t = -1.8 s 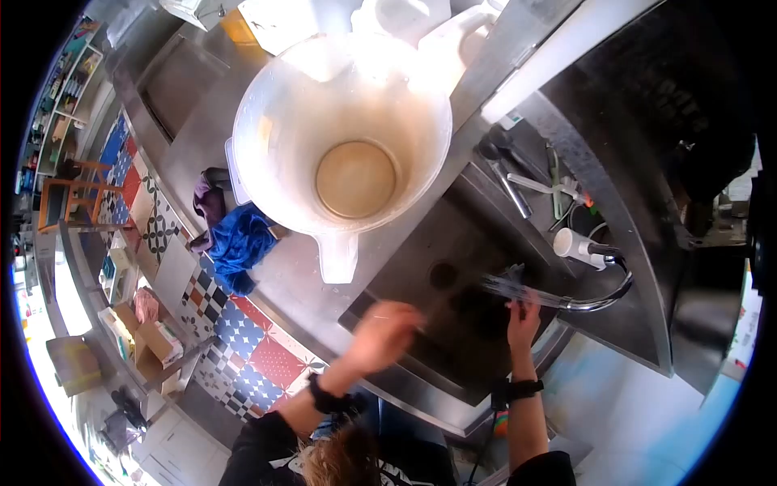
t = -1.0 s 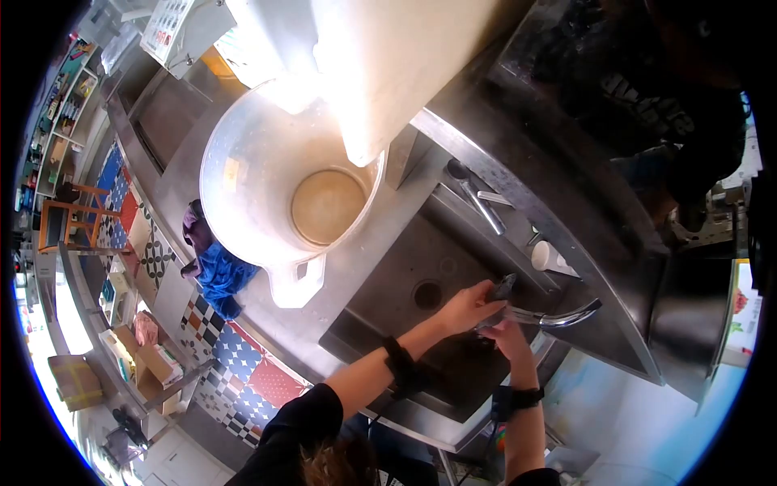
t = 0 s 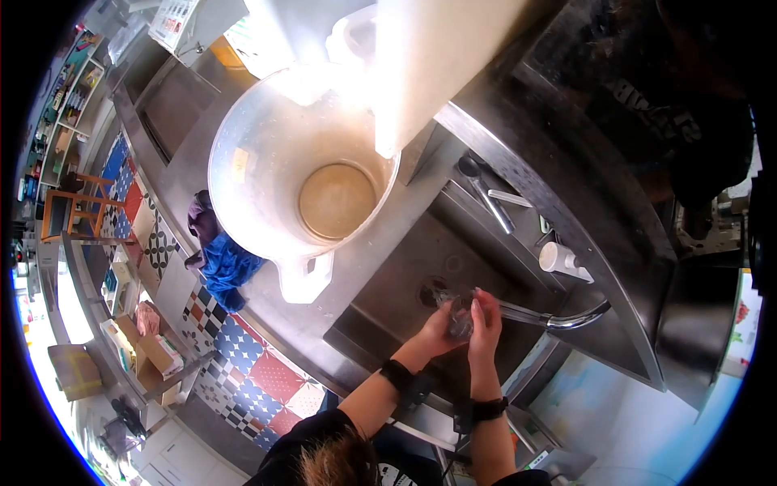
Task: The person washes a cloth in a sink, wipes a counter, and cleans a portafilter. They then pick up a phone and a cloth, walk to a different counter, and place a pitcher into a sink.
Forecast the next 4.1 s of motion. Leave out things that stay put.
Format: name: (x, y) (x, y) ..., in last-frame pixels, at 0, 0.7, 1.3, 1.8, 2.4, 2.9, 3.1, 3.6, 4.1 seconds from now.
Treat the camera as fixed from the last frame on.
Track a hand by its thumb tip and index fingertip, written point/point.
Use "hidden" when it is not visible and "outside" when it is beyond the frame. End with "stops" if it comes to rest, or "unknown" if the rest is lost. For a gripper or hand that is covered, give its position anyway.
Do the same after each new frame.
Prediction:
gray cloth: (460, 318) (460, 302) (410, 319) hidden hidden (251, 297) stops
gray cloth: hidden hidden (459, 318) (452, 314) (457, 320) (482, 324) (487, 322) (494, 328) (510, 314)
left hand: (451, 294)/(469, 305) (442, 303)/(454, 305) (419, 304)/(417, 305) (426, 304)/(419, 330) (327, 310)/(327, 303) (405, 331)/(410, 314) (478, 316)/(483, 298) (489, 314)/(478, 309) (483, 299)/(485, 288)
right hand: (476, 304)/(478, 305) (452, 302)/(462, 291) (463, 321)/(478, 316) (455, 316)/(464, 301) (481, 305)/(480, 303) (496, 302)/(501, 301) (497, 307)/(499, 305) (507, 333)/(518, 316) (521, 308)/(526, 305)

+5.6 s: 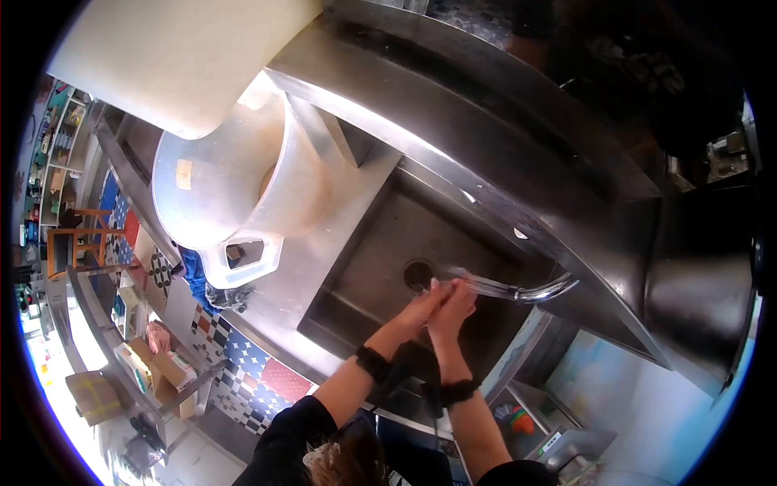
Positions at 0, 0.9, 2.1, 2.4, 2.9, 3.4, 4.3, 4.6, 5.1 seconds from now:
green cloth: hidden hidden (448, 275) (461, 281) (472, 282) (459, 293) (471, 293) (439, 316) (434, 323)
left hand: (442, 282)/(453, 293) (364, 278)/(373, 304) (344, 319)/(338, 302) (453, 297)/(452, 273) (469, 298)/(463, 283) (439, 288)/(422, 289) (457, 292)/(457, 283) (425, 297)/(438, 301) (418, 292)/(428, 289)
right hand: (433, 284)/(450, 282) (443, 301)/(448, 299) (486, 274)/(489, 257) (479, 285)/(483, 263) (488, 292)/(487, 275) (515, 286)/(511, 270) (454, 298)/(469, 269) (421, 334)/(433, 298) (433, 319)/(441, 321)

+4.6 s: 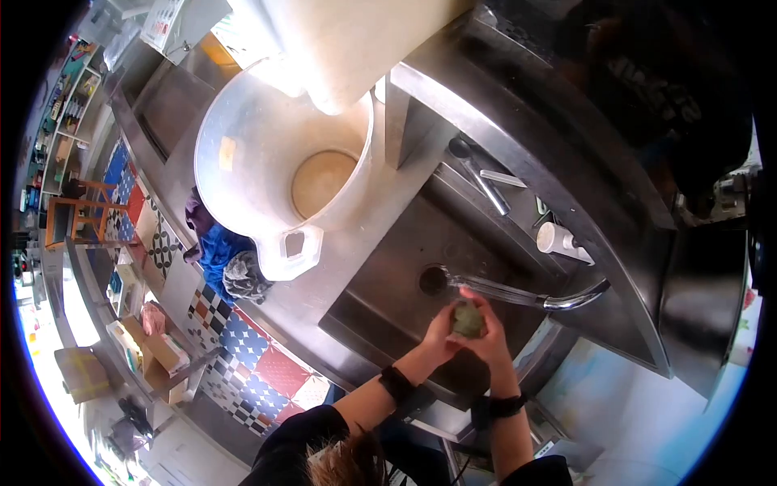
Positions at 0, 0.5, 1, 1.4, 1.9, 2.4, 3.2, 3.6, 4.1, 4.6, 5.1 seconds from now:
green cloth: (467, 320) (468, 325) (448, 320) (434, 316) (416, 312) hidden hidden hidden (190, 247) (190, 247) (146, 233)
left hand: (452, 300)/(463, 305) (449, 295)/(459, 293) (455, 310)/(473, 311) (440, 311)/(453, 310) (421, 287)/(427, 286) (416, 288)/(415, 319) (398, 333)/(395, 326) (196, 275)/(174, 241) (158, 295)/(147, 264) (132, 294)/(133, 275) (99, 211)/(111, 192)
right hand: (452, 335)/(466, 301) (465, 322)/(472, 324) (451, 321)/(462, 298) (449, 308)/(464, 288) (536, 317)/(547, 299) (592, 263)/(599, 253) (580, 309)/(606, 293) (346, 356)/(338, 337) (197, 202)/(204, 165) (206, 193)/(200, 158) (130, 220)/(136, 216)

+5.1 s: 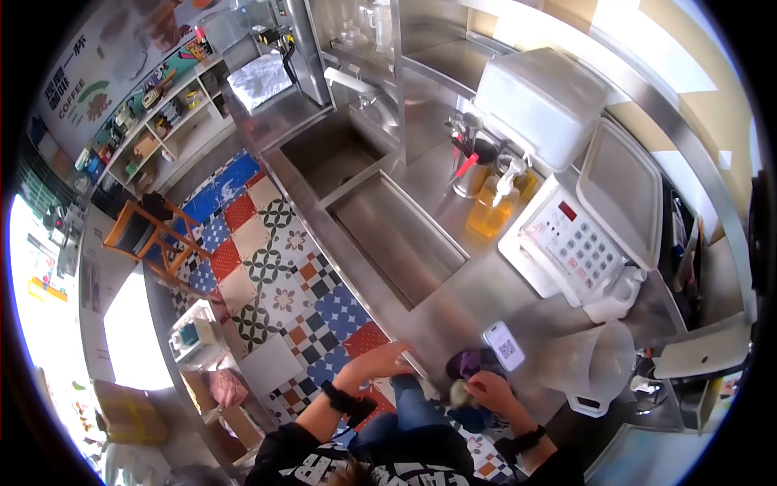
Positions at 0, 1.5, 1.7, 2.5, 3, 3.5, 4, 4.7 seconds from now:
green cloth: (461, 392) (356, 144) (367, 143) (415, 145) (428, 142) (449, 140) (436, 171) (433, 169)
metal holder with utensils: (471, 164) (446, 177) (426, 221) (398, 220) (398, 220) (398, 220) (398, 220) (401, 239)
left hand: (414, 371)/(416, 349) (344, 134)/(355, 132) (362, 133)/(368, 134) (411, 119)/(414, 132) (400, 127)/(404, 126) (421, 125)/(427, 125) (420, 170)/(427, 164) (432, 174)/(442, 163)
right hand: (467, 387)/(472, 383) (461, 187)/(454, 183) (445, 230)/(439, 227) (417, 135)/(429, 149) (440, 123)/(445, 126) (466, 152)/(468, 151) (462, 207)/(464, 207) (408, 268)/(422, 265)

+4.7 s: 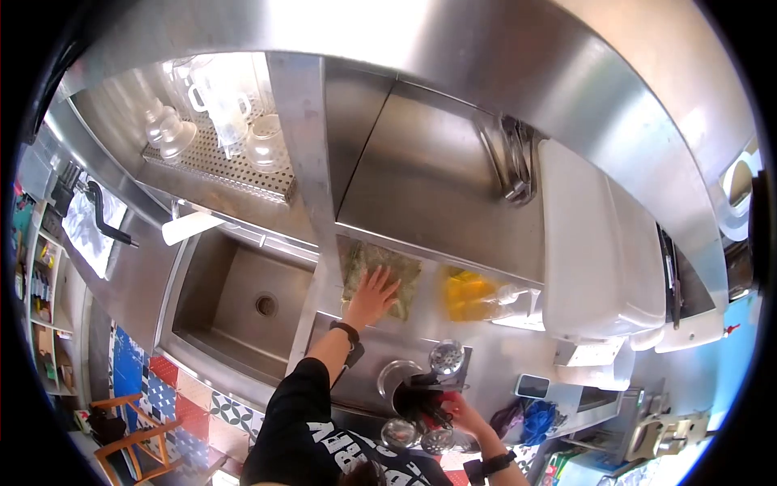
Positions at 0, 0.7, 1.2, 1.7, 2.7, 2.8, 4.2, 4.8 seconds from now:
dark purple cloth: (507, 418) hidden hidden (528, 429) outside outside hidden hidden
metal holder with utensils: (413, 391) (417, 334) (393, 267) (396, 274) (396, 274) (396, 274) hidden hidden
left hand: (394, 297)/(397, 276) (299, 367)/(301, 347) (294, 380)/(301, 368) (400, 418)/(409, 410) (455, 484)/(456, 470) outside unknown
right hand: (441, 412)/(446, 396) (440, 342)/(439, 337) (413, 278)/(413, 270) (485, 422)/(496, 418) (515, 472)/(499, 474) (482, 470)/(467, 475) unknown

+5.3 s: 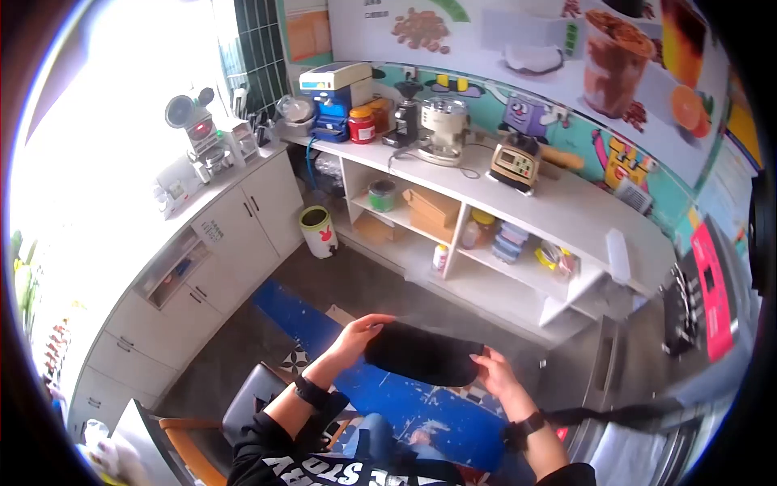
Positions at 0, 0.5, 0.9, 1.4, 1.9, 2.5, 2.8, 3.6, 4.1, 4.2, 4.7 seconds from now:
dark purple cloth: (424, 354) (394, 214) (364, 145) (339, 136) (375, 135) (411, 135) (425, 163) stops
portafilter: (407, 151) (407, 151) (407, 151) (407, 156) (421, 158) (440, 160) (425, 158) (414, 167) (415, 161) (414, 160) (404, 158)
left hand: (385, 327)/(393, 317) (372, 188)/(378, 177) (365, 143)/(368, 132) (340, 138)/(343, 130) unknown
right hand: (474, 358)/(473, 348) (427, 224)/(426, 223) (416, 160)/(416, 162) (411, 149)/(411, 153) unknown

